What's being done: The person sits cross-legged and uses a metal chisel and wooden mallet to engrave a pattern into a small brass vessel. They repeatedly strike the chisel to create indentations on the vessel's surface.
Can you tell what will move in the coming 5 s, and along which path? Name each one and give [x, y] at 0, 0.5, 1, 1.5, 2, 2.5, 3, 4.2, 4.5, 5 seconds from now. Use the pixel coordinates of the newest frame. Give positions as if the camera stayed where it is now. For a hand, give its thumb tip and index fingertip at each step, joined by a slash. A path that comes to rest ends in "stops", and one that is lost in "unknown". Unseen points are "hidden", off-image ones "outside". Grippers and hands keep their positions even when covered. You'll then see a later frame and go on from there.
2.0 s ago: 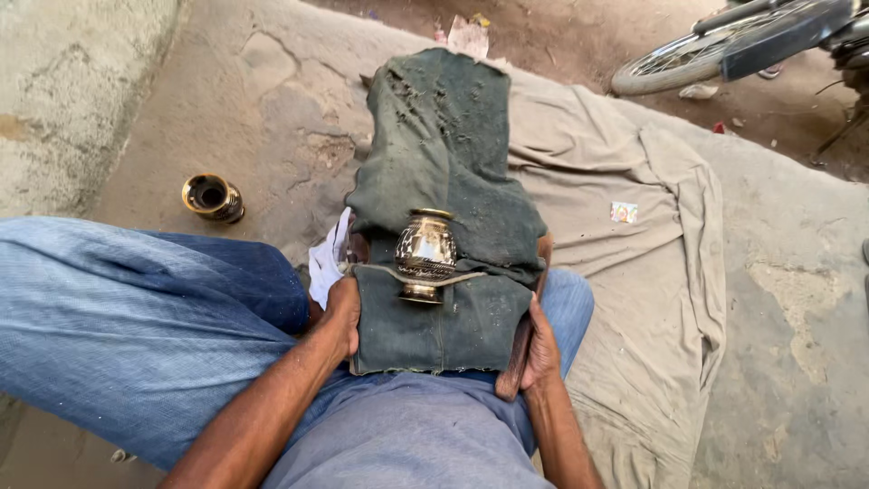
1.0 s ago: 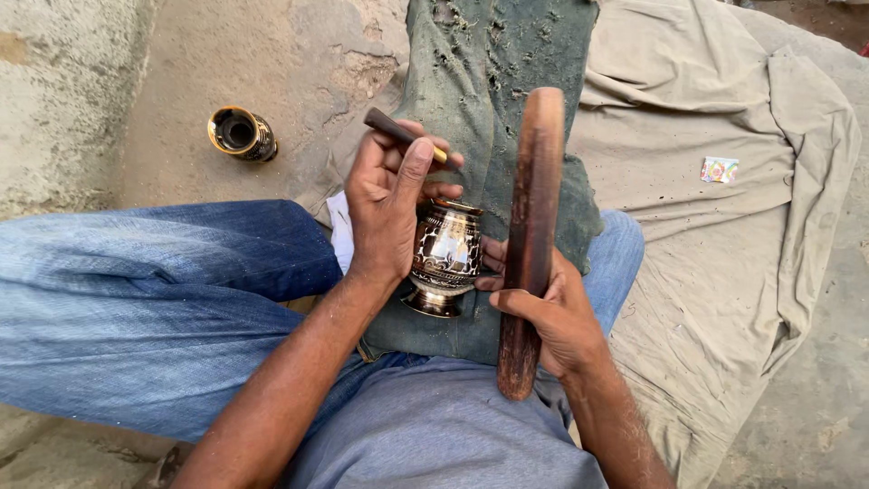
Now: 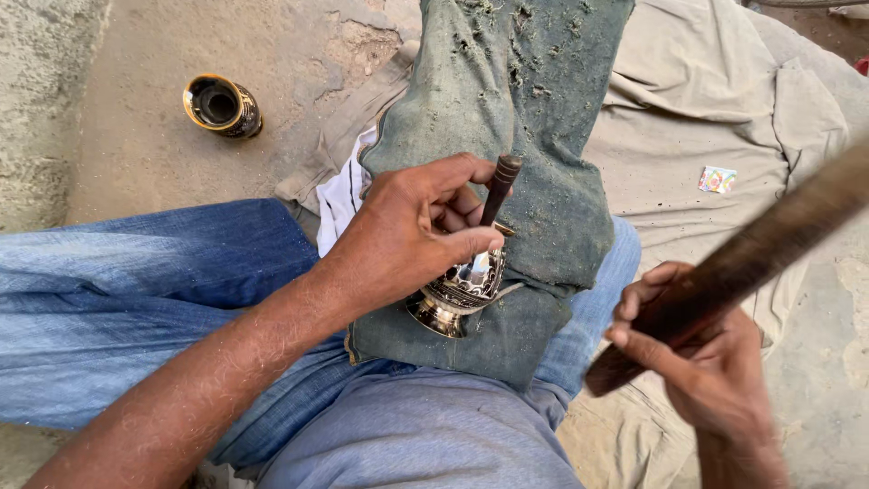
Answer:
dark-handled engraving chisel: [498, 193] [515, 197] [507, 197] [503, 194] [498, 192] [497, 185] [483, 185] [474, 181] [473, 181] [464, 186]
flat wooden mallet stick: [740, 272] [677, 153] [780, 130] [660, 167] [778, 106] [787, 110] [642, 149] [785, 77] [640, 72] [793, 155]
left hand: [500, 242]/[505, 189] [505, 246]/[510, 179] [497, 245]/[504, 181] [498, 242]/[501, 179] [494, 242]/[497, 183] [491, 234]/[488, 173] [486, 235]/[483, 183] [483, 230]/[470, 172] [480, 230]/[465, 172] [474, 231]/[457, 174]
right hand: [627, 342]/[650, 278] [700, 236]/[710, 190] [714, 228]/[734, 170] [716, 225]/[701, 159] [717, 217]/[715, 160] [713, 185]/[744, 111] [696, 193]/[697, 148] [720, 146]/[711, 87] [706, 160]/[695, 102] [693, 154]/[704, 87]

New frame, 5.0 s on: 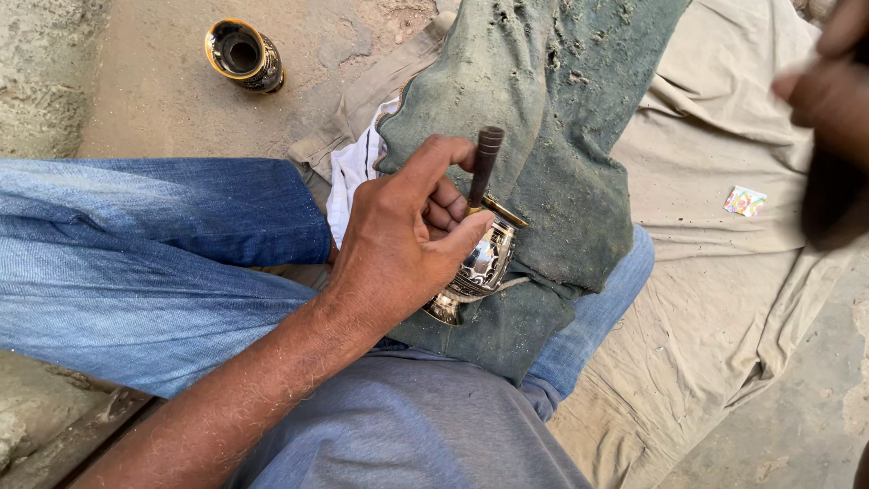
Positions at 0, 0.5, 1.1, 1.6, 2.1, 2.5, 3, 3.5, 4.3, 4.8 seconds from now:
dark-handled engraving chisel: [482, 170] [486, 169] [508, 172] [558, 203] [577, 231] [577, 252] [535, 187] [579, 228] [577, 261] [580, 253]
flat wooden mallet stick: [835, 183] [843, 243] [781, 126] [866, 279] [783, 335] [716, 333] [676, 286] [783, 333] [793, 336] [703, 301]
left hand: [486, 218]/[476, 156] [499, 219]/[484, 168] [510, 224]/[504, 177] [532, 247]/[566, 183] [541, 271]/[592, 215] [545, 275]/[601, 244] [521, 240]/[535, 181] [534, 262]/[583, 220] [527, 285]/[576, 248] [534, 284]/[576, 251]
right hand: [726, 169]/[752, 99] [733, 188]/[771, 117] [820, 252]/[829, 172] [747, 319]/[808, 278] [770, 400]/[818, 378] [655, 405]/[690, 394] [593, 348]/[618, 311] [641, 365]/[677, 332] [672, 350]/[703, 334] [647, 356]/[667, 332]

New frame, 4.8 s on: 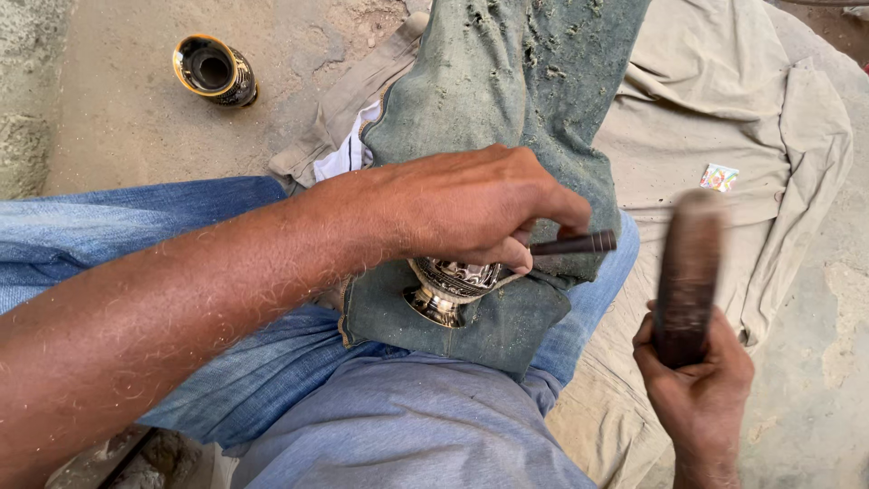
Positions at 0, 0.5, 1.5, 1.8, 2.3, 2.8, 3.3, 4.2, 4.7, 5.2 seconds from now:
dark-handled engraving chisel: [570, 244] [567, 248] [566, 222] [564, 216] [566, 208] [558, 198] [552, 193] [562, 201] [559, 209] [572, 230]
flat wooden mallet stick: [688, 278] [701, 290] [783, 263] [734, 241] [782, 241] [802, 199] [808, 156] [790, 186] [825, 238] [781, 337]
left hand: [528, 278]/[566, 243] [521, 278]/[570, 239] [522, 256]/[568, 215] [524, 256]/[565, 205] [528, 249]/[571, 197] [523, 242]/[566, 180] [523, 239]/[562, 171] [529, 247]/[573, 176] [524, 259]/[568, 197] [523, 266]/[568, 222]
right hand: [640, 336]/[658, 312] [638, 333]/[665, 304] [671, 303]/[702, 273] [659, 293]/[678, 263] [696, 261]/[743, 222] [710, 263]/[745, 223] [727, 249]/[770, 194] [738, 281]/[772, 242] [719, 290]/[768, 249] [765, 308]/[778, 306]

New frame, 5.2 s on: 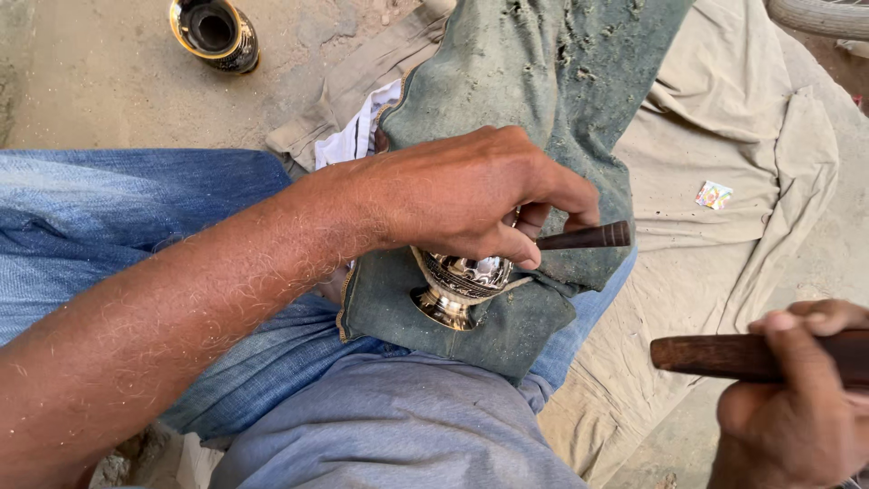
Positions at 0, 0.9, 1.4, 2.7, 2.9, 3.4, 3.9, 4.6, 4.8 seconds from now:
engraved brass vessel: [462, 277] [470, 257] [470, 273] stops
dark-handled engraving chisel: [582, 238] [485, 113] [543, 174] [559, 179] [559, 177] [553, 174] [561, 179] [565, 186] [564, 188]
flat wooden mallet stick: [767, 357] [588, 258] [789, 291] [865, 136] outside [867, 122] [733, 197] [753, 169] [752, 174]
left hand: [529, 270]/[579, 229] [512, 147]/[504, 102] [520, 228]/[551, 158] [532, 232]/[562, 166] [535, 230]/[562, 166] [533, 227]/[556, 159] [537, 230]/[567, 156] [538, 233]/[574, 162] [536, 234]/[576, 163]
right hand: [754, 327]/[769, 327] [513, 327]/[528, 288] [687, 297]/[744, 242] [748, 258]/[763, 207] [780, 236]/[843, 181] [756, 246]/[773, 210] [748, 257]/[754, 216] [750, 261]/[764, 216] [751, 262]/[774, 234]

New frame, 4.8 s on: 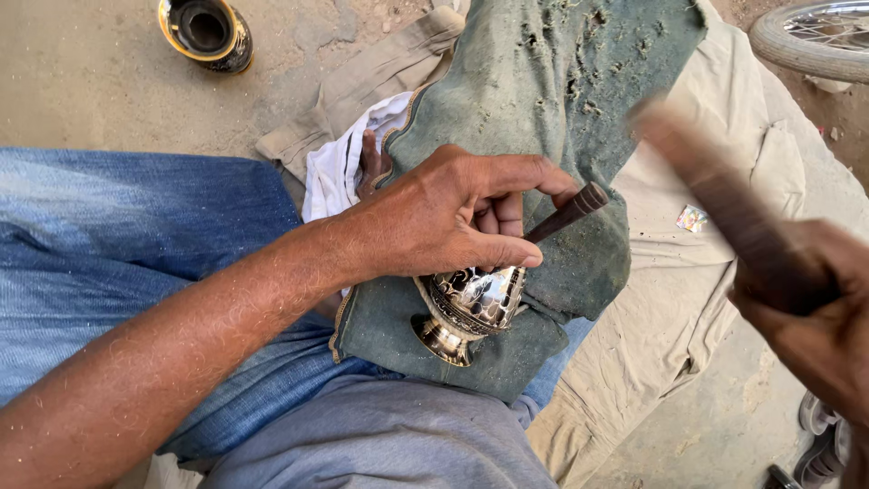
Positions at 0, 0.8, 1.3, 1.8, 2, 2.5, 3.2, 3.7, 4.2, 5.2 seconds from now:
dark-handled engraving chisel: [563, 216] [550, 196] [551, 205] [511, 190] [507, 185] [517, 195] [586, 249] [587, 276] [590, 280] [586, 285]
flat wooden mallet stick: [733, 204] [808, 278] [685, 210] [820, 339] [861, 140] [706, 179] [772, 325] [794, 322] [711, 329] [759, 329]
left hand: [534, 260]/[577, 192] [528, 245]/[546, 194] [524, 248]/[551, 186] [514, 239]/[499, 201] [511, 236]/[508, 177] [521, 237]/[497, 214] [539, 288]/[595, 236] [537, 308]/[605, 261] [537, 308]/[591, 263] [537, 313]/[601, 271]
right hand: [728, 288]/[751, 263] [764, 262]/[809, 229] [701, 300]/[733, 278] [778, 246]/[793, 264] [757, 238]/[789, 241] [761, 228]/[807, 181] [641, 388]/[684, 352] [682, 383]/[710, 357] [699, 372]/[724, 359] [686, 379]/[713, 347]

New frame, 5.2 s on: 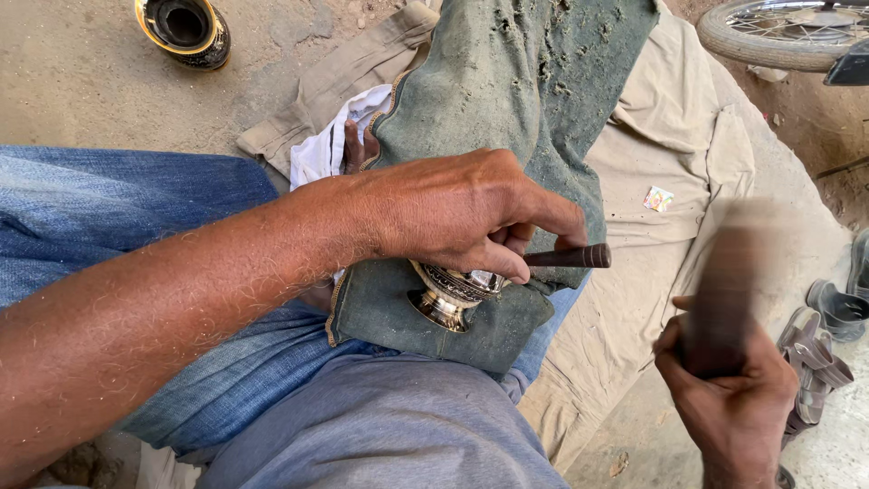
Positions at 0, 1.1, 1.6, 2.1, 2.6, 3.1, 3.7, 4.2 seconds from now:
dark-handled engraving chisel: [566, 257] [563, 231] [563, 226] [560, 221] [555, 217] [554, 213] [558, 203] [558, 218]
flat wooden mallet stick: [722, 292] [788, 301] [794, 281] [803, 258] [782, 206] [803, 252] [777, 208] [703, 228]
left hand: [523, 287]/[579, 242] [528, 270]/[574, 218] [527, 262]/[579, 205] [527, 260]/[579, 195] [526, 258]/[578, 186] [521, 255]/[573, 185] [520, 244]/[567, 189] [526, 257]/[573, 193]
right hand: [661, 344]/[684, 312] [676, 315]/[703, 287] [685, 294]/[727, 262] [705, 289]/[742, 253] [702, 282]/[736, 241] [708, 284]/[737, 252] [697, 287]/[733, 257] [699, 288]/[726, 258]

